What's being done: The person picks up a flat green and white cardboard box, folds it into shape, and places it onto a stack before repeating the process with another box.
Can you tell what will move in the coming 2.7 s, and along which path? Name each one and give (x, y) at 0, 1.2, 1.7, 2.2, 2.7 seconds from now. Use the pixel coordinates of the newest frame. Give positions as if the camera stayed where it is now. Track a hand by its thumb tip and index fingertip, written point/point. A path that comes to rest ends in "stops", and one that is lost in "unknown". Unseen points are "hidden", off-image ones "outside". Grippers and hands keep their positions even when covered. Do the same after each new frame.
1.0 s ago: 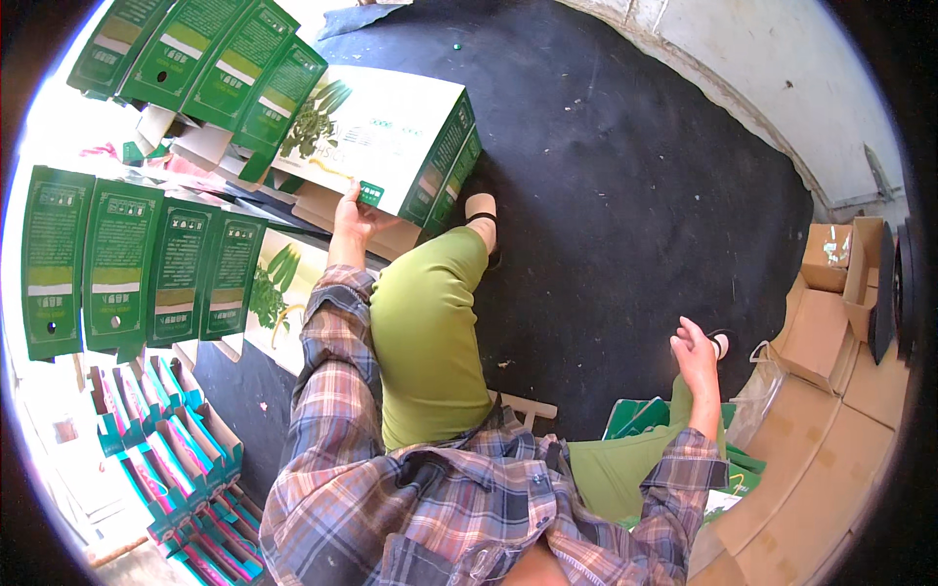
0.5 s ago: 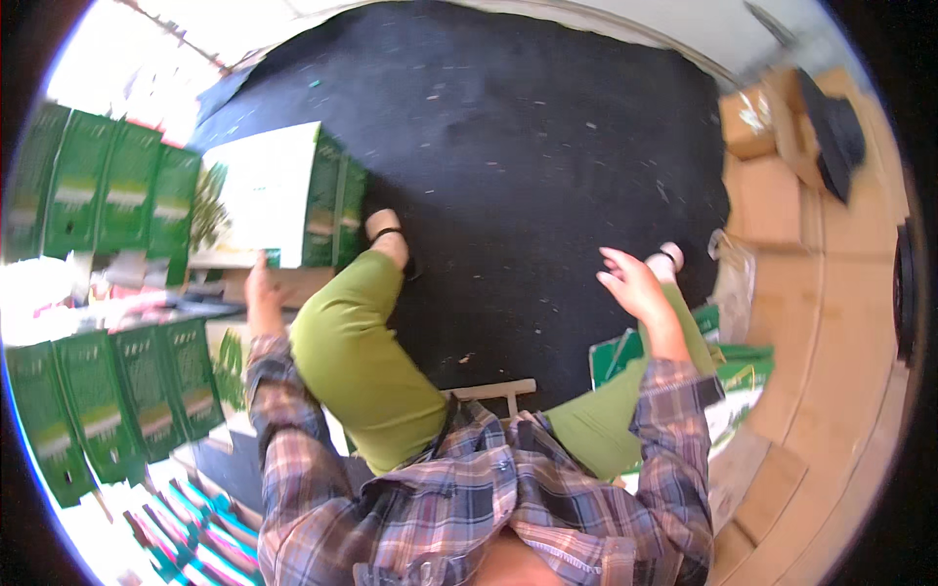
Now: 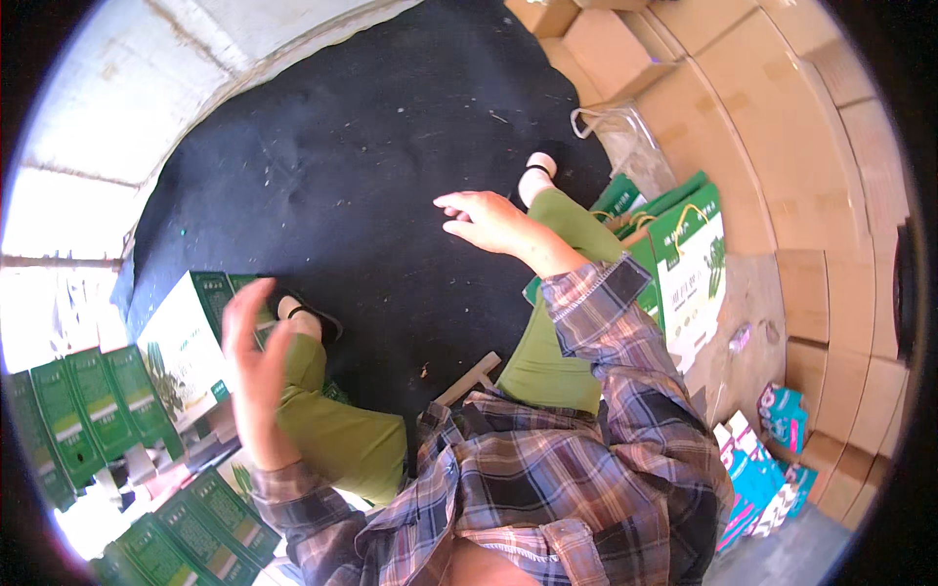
flat green and white cardboard box: (680, 278) (667, 288) (701, 277) (680, 187) (435, 154)
left hand: (276, 319)/(260, 282) (364, 299)/(356, 263) (365, 297)/(356, 261) (355, 284)/(342, 250) (248, 254)/(236, 240)
right hand: (450, 221)/(442, 197) (641, 348)/(629, 344) (697, 332)/(689, 327) (701, 257)/(689, 246) (580, 144)/(561, 131)

